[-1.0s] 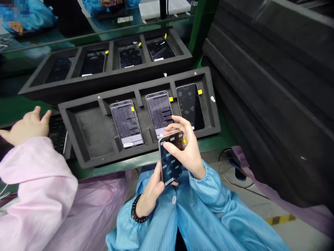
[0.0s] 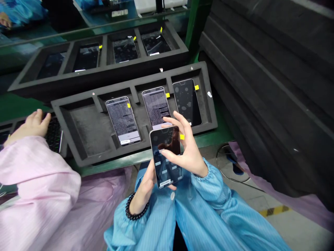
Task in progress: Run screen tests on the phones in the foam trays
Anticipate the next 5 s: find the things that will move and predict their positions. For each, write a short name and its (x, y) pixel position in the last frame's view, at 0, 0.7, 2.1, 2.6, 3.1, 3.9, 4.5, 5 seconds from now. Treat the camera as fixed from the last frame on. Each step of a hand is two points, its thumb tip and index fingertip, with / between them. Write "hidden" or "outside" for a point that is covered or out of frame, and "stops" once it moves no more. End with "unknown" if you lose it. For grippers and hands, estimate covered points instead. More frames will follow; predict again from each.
smartphone with silver edge: (166, 157) (162, 155) (156, 150) (157, 152) (163, 155) (162, 155) (154, 150) (159, 153)
clear screen film with yellow tab: (166, 157) (162, 155) (156, 150) (157, 152) (163, 155) (162, 155) (154, 150) (159, 153)
left hand: (147, 175)/(159, 151) (141, 173)/(157, 150) (156, 182)/(147, 147) (154, 186)/(148, 147) (156, 191)/(155, 151) (155, 190)/(154, 151) (146, 184)/(148, 148) (151, 184)/(151, 146)
right hand: (163, 151)/(174, 113) (166, 158)/(178, 118) (163, 182)/(171, 133) (176, 175)/(177, 132) (178, 152)/(168, 134) (178, 143)/(167, 128) (184, 171)/(171, 159) (170, 162)/(158, 143)

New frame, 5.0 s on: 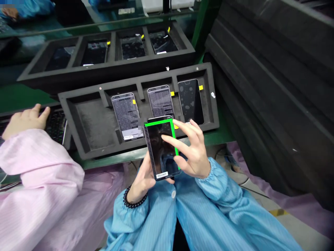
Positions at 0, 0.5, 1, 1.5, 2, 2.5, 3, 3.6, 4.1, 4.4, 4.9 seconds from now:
smartphone with silver edge: (162, 149) (169, 152) (164, 149) (155, 144) (154, 142) (151, 143) (149, 142) (153, 144) (156, 146) (154, 144) (151, 142)
clear screen film with yellow tab: (162, 149) (169, 152) (164, 149) (155, 144) (154, 142) (151, 143) (149, 142) (153, 144) (156, 146) (154, 144) (151, 142)
left hand: (155, 178)/(154, 142) (159, 185)/(163, 149) (151, 177)/(157, 145) (141, 167)/(152, 139) (139, 167)/(149, 139) (137, 168)/(148, 138) (136, 168)/(144, 136) (139, 169)/(149, 139) (141, 169)/(153, 140) (138, 167)/(150, 140) (136, 168)/(147, 139)
right hand: (174, 157)/(163, 138) (161, 149)/(152, 130) (160, 169)/(154, 162) (157, 181)/(147, 161) (158, 198)/(155, 189) (189, 171)/(175, 163) (187, 183)/(174, 173) (171, 161)/(161, 146) (178, 157)/(165, 145) (164, 196)/(155, 184) (163, 192)/(155, 179)

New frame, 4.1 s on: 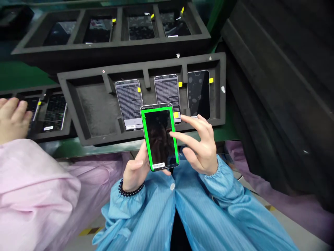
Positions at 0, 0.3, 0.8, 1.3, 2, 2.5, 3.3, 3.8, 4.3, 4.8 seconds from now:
smartphone with silver edge: (160, 137) (158, 135) (155, 133) (155, 133) (153, 134) (155, 133) (153, 133) (153, 133) (161, 137) (161, 137)
clear screen film with yellow tab: (160, 137) (158, 135) (155, 133) (155, 133) (153, 134) (155, 133) (153, 133) (153, 133) (161, 137) (161, 137)
left hand: (144, 159)/(157, 132) (142, 157)/(154, 132) (139, 157)/(151, 130) (139, 157)/(149, 130) (140, 159)/(150, 129) (140, 157)/(150, 131) (139, 159)/(147, 129) (139, 157)/(147, 128) (146, 158)/(155, 130) (145, 160)/(155, 132)
right hand: (185, 150)/(171, 137) (167, 187)/(158, 175) (166, 183)/(158, 170) (178, 188)/(163, 173) (183, 176)/(170, 166) (155, 178)/(147, 170) (177, 171)/(166, 165) (178, 179)/(164, 168) (186, 157)/(172, 138) (172, 161)/(161, 144)

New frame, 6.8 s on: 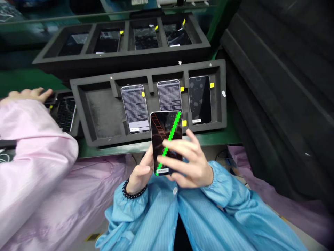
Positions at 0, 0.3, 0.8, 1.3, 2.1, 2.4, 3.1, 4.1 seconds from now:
smartphone with silver edge: (167, 143) (173, 148) (163, 142) (153, 137) (167, 145) (166, 144) (159, 139) (159, 139)
clear screen film with yellow tab: (167, 143) (173, 148) (163, 142) (153, 137) (167, 145) (166, 144) (159, 139) (159, 139)
left hand: (148, 166)/(161, 140) (157, 171)/(168, 141) (145, 163)/(157, 137) (137, 160)/(149, 130) (147, 168)/(163, 141) (145, 167)/(161, 141) (140, 162)/(152, 136) (141, 161)/(153, 135)
right hand: (171, 175)/(158, 158) (170, 139)/(161, 119) (172, 156)/(163, 144) (182, 171)/(174, 165) (189, 145)/(177, 126) (192, 146)/(187, 123) (167, 186)/(154, 171) (166, 181)/(154, 170)

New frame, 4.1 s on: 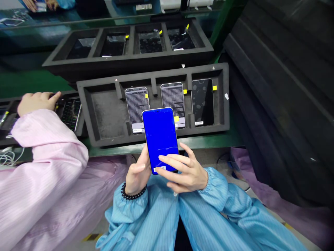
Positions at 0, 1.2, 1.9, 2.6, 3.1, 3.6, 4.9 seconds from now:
smartphone with silver edge: (161, 141) (173, 149) (178, 161) (174, 153) (185, 153) (187, 166) (183, 164)
clear screen film with yellow tab: (161, 141) (175, 149) (199, 201) (197, 199) (183, 157) (165, 161) (148, 145)
left hand: (144, 162)/(156, 137) (165, 161)/(164, 139) (166, 171)/(170, 148) (164, 166)/(162, 145) (178, 165)/(175, 143) unknown
right hand: (168, 183)/(157, 171) (190, 126)/(195, 138) (220, 200)/(210, 181) (222, 203)/(212, 185) (187, 128)/(189, 140) (193, 132)/(175, 139) (188, 127)/(174, 131)

